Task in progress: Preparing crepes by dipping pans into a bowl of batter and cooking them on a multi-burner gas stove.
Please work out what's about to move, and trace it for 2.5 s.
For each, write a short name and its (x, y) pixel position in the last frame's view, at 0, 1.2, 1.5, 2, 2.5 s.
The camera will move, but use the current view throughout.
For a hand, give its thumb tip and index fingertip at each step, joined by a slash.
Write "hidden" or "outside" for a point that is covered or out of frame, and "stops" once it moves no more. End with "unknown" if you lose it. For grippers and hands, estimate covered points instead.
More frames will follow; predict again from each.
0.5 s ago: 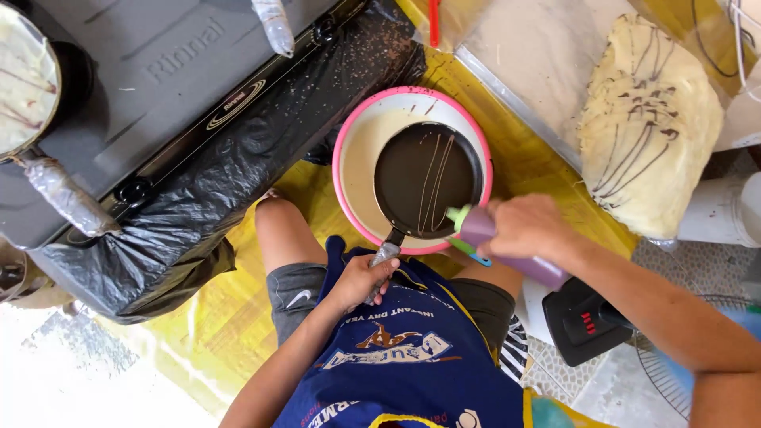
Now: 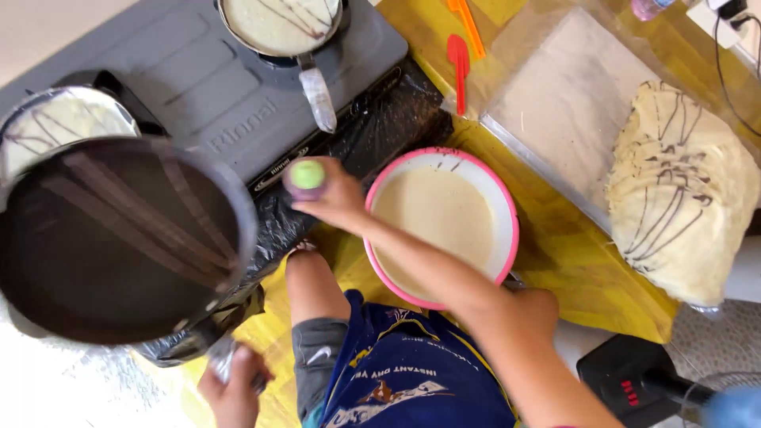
small black frying pan with wrapped handle: (122, 241) (427, 216) (427, 210) (416, 206) (458, 198)
chocolate squeeze bottle with green cap: (308, 184) (291, 188) stops
ladle with green handle: hidden (524, 264) (491, 248) (498, 215) (487, 239)
left hand: (246, 348)/(258, 366) (388, 274)/(357, 283) (397, 262)/(387, 283) (384, 277)/(390, 298) (422, 259)/(423, 284)
right hand: (295, 206)/(310, 162) (578, 302)/(575, 284) (548, 304)/(549, 277) (555, 277)/(554, 254) (543, 301)/(542, 275)

